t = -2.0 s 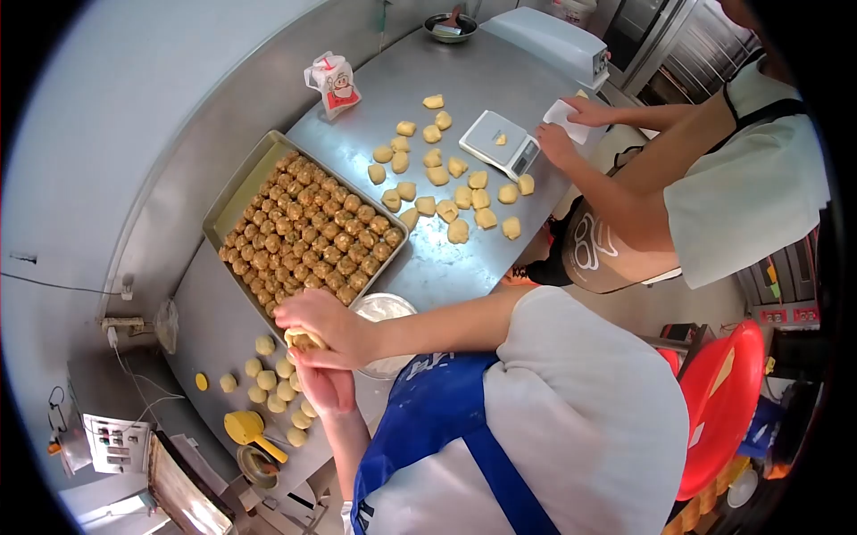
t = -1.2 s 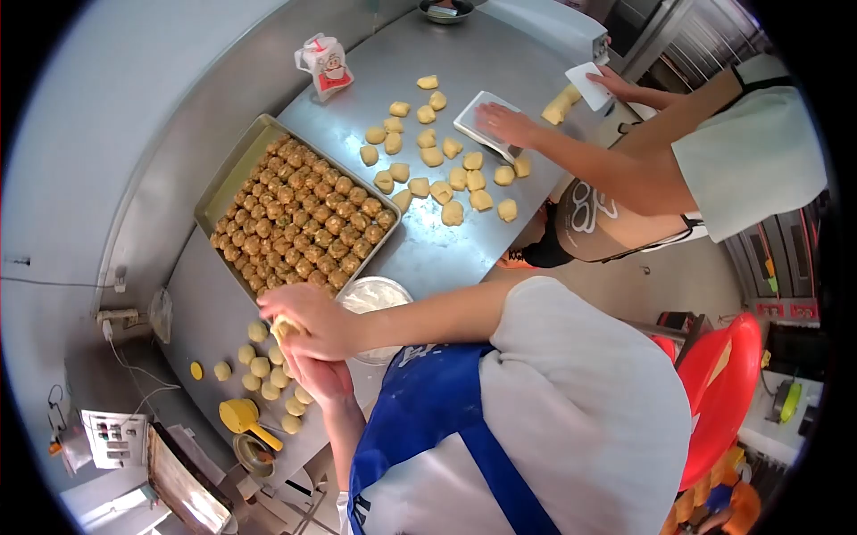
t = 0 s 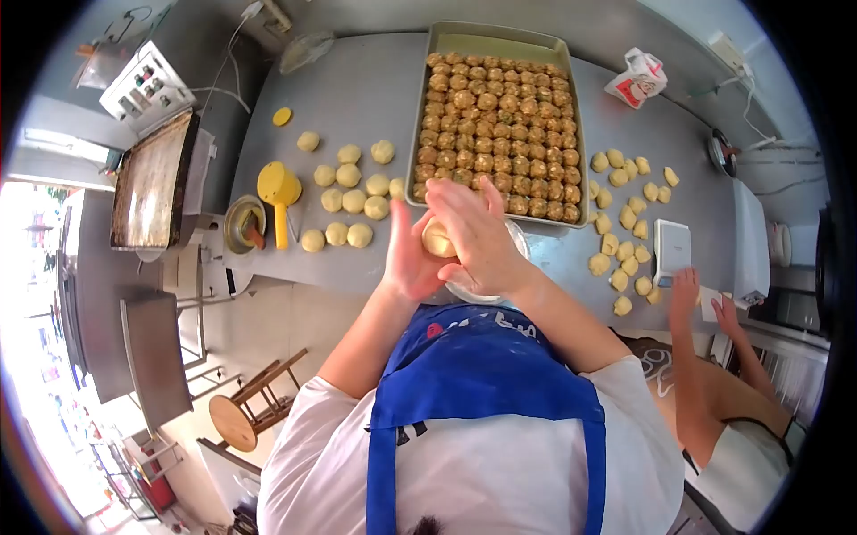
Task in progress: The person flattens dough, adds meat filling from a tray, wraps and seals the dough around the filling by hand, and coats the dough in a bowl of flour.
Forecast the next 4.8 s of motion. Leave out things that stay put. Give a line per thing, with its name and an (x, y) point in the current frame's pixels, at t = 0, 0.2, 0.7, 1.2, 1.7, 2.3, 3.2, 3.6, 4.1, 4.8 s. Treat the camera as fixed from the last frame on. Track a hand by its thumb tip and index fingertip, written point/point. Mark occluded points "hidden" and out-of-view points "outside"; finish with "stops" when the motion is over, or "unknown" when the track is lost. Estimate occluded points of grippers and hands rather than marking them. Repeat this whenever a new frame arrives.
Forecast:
pale yellow dough piece: (439, 239) (430, 236) (349, 171) (326, 152) stops
pale yellow dough piece: (603, 222) (603, 222) (603, 222) (603, 222) (603, 226) (552, 239) (472, 247) (478, 283) (435, 215) (427, 204)
left hand: (395, 197)/(460, 195) (409, 201)/(440, 195) (327, 152)/(340, 153) (470, 222)/(497, 231) (449, 244)/(472, 246) (440, 250)/(457, 248) (439, 194)/(491, 193) (432, 201)/(492, 195) (402, 198)/(432, 193) (418, 191)/(428, 189)
right hand: (441, 256)/(435, 220) (420, 249)/(404, 224) (454, 251)/(458, 216) (477, 283)/(481, 257) (601, 227)/(608, 217) (551, 244)/(569, 234) (456, 246)/(465, 184) (449, 233)/(448, 210) (448, 158)/(451, 148) (451, 151)/(459, 128)

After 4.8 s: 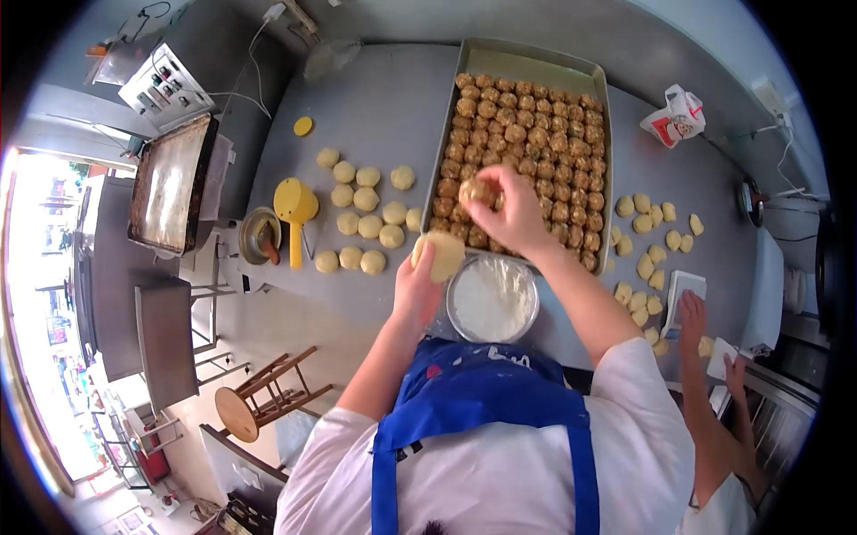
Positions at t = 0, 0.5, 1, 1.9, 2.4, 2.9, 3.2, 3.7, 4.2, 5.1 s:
pale yellow dough piece: (439, 255) (491, 277) (484, 279) (494, 266) (483, 264) (464, 265) (459, 261) (371, 135) stops
pale yellow dough piece: (624, 245) (624, 245) (624, 245) (624, 245) (624, 245) (624, 245) (624, 245) (624, 245) (627, 241) (497, 309)
brown meat filling ball: (477, 195) (492, 291) (482, 313) (507, 297) (493, 306) hidden hidden hidden hidden hidden
left hand: (430, 243)/(442, 238) (475, 274)/(501, 263) (468, 292)/(495, 271) (483, 311)/(481, 248) (487, 317)/(491, 257) (442, 246)/(474, 238) (443, 229)/(464, 231) (435, 187)/(446, 183) (480, 265)/(505, 266) (498, 277)/(522, 274)
right hand: (468, 207)/(479, 180) (483, 316)/(498, 277) (483, 309)/(478, 277) (512, 284)/(495, 274) (499, 310)/(489, 281) (452, 302)/(446, 264) (446, 272)/(440, 237) (490, 342)/(496, 314) (628, 247)/(632, 237) (498, 326)/(511, 302)

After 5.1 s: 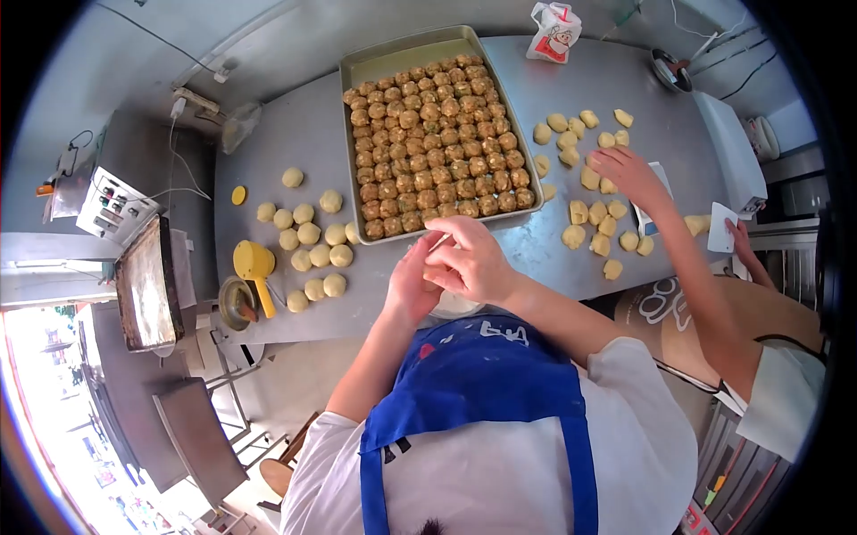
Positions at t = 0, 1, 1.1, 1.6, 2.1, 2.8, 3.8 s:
pale yellow dough piece: (439, 272) (384, 270) (393, 243) (394, 267) (418, 255) (418, 265) (408, 250)
brown meat filling ball: hidden hidden hidden (405, 121) (408, 252) (410, 269) (397, 259)
left hand: (420, 240)/(445, 229) (315, 251)/(384, 212) (344, 232)/(391, 212) (380, 256)/(385, 251) (395, 246)/(418, 234) (390, 266)/(412, 243) (392, 267)/(389, 227)
right hand: (430, 279)/(429, 252) (389, 269)/(373, 247) (385, 231)/(378, 215) (408, 130)/(404, 117) (409, 258)/(395, 224) (404, 277)/(388, 247) (404, 240)/(385, 232)

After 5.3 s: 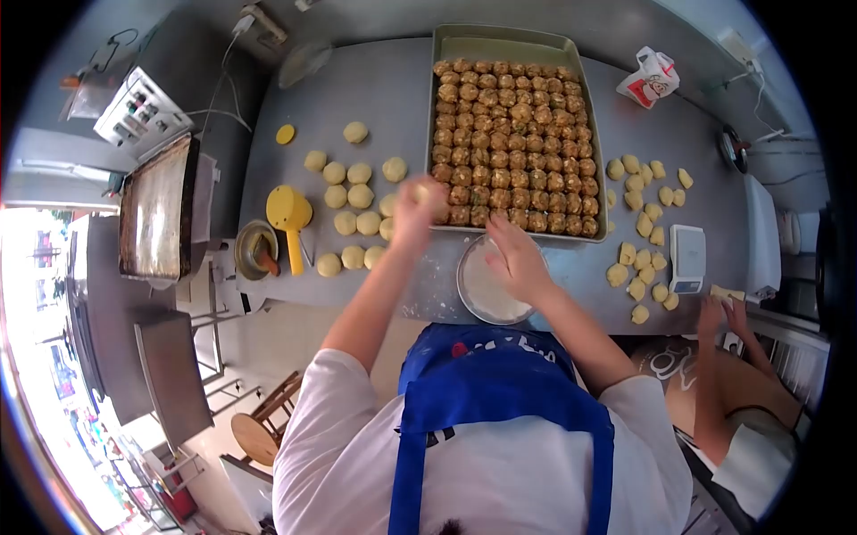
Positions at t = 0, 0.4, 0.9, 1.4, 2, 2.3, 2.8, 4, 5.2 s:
pale yellow dough piece: (422, 195) (370, 143) stops
pale yellow dough piece: (611, 226) (611, 226) (610, 227) (614, 247) (489, 285) (492, 289) (499, 298) (478, 260) (523, 280)
brown meat filling ball: hidden hidden hidden hidden hidden hidden hidden (527, 114) (522, 280)
left hand: (442, 188)/(429, 176) (475, 213)/(478, 207) (458, 251)/(478, 244) (445, 268)/(464, 262) (465, 246)/(500, 241) (460, 252)/(528, 256) (460, 264)/(524, 245) (470, 248)/(476, 245) (503, 276)/(519, 248)
right hand: (491, 255)/(491, 225) (512, 313)/(514, 287) (622, 222)/(622, 215) (611, 248)/(620, 238) (489, 295)/(497, 275) (467, 320)/(479, 264) (475, 296)/(468, 276) (530, 119)/(531, 106) (519, 287)/(511, 261)

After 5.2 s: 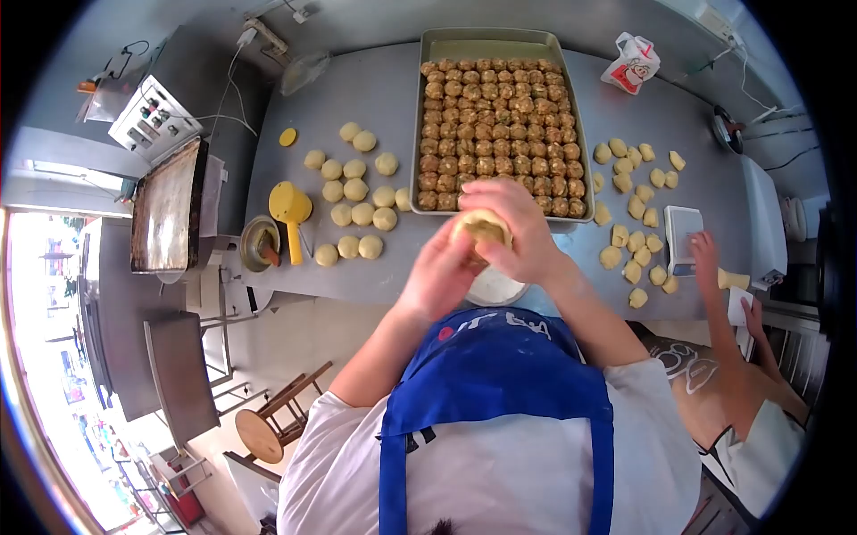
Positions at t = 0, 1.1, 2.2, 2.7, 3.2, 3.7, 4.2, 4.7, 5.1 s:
pale yellow dough piece: (481, 230) (466, 222) (466, 226) (443, 223) (324, 138) (333, 147) stops
pale yellow dough piece: (601, 213) (601, 213) (601, 213) (601, 213) (601, 213) (601, 213) (601, 207) (531, 245) (462, 271)
brown meat filling ball: (483, 234) (467, 225) hidden hidden hidden hidden hidden hidden hidden
left hand: (464, 230)/(483, 208) (465, 227)/(456, 185) (446, 211)/(461, 185) (412, 195)/(447, 197) (334, 128)/(327, 130) (453, 219)/(464, 217) (431, 242)/(453, 235) (394, 264)/(410, 256) (446, 244)/(476, 246)
right hand: (479, 238)/(470, 214) (481, 222)/(453, 200) (460, 228)/(439, 199) (434, 198)/(429, 198) (488, 295)/(494, 263) (498, 293)/(497, 263) (604, 205)/(612, 191) (529, 252)/(536, 236) (473, 274)/(474, 262)

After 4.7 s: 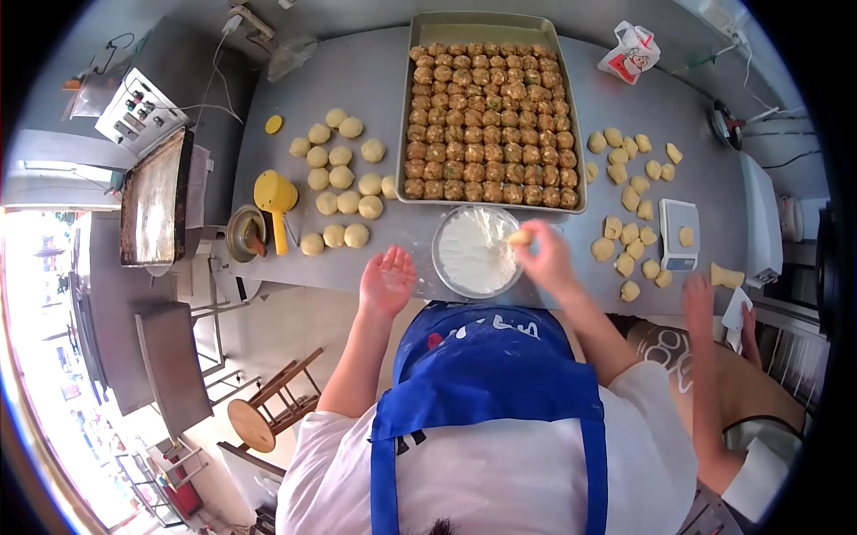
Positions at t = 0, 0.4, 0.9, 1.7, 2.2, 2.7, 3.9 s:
pale yellow dough piece: (520, 237) (448, 263) (446, 263) (441, 262) (453, 213) (434, 208) (434, 211)
brown meat filling ball: hidden hidden hidden hidden (514, 85) (488, 94) (432, 234)
left hand: (379, 255)/(395, 246) (430, 236)/(462, 238) unknown
right hand: (518, 245)/(525, 228) (458, 268)/(459, 255) (430, 283)/(423, 215) (458, 230)/(452, 203) (511, 88)/(523, 82) (481, 95)/(487, 88) (435, 212)/(423, 177)

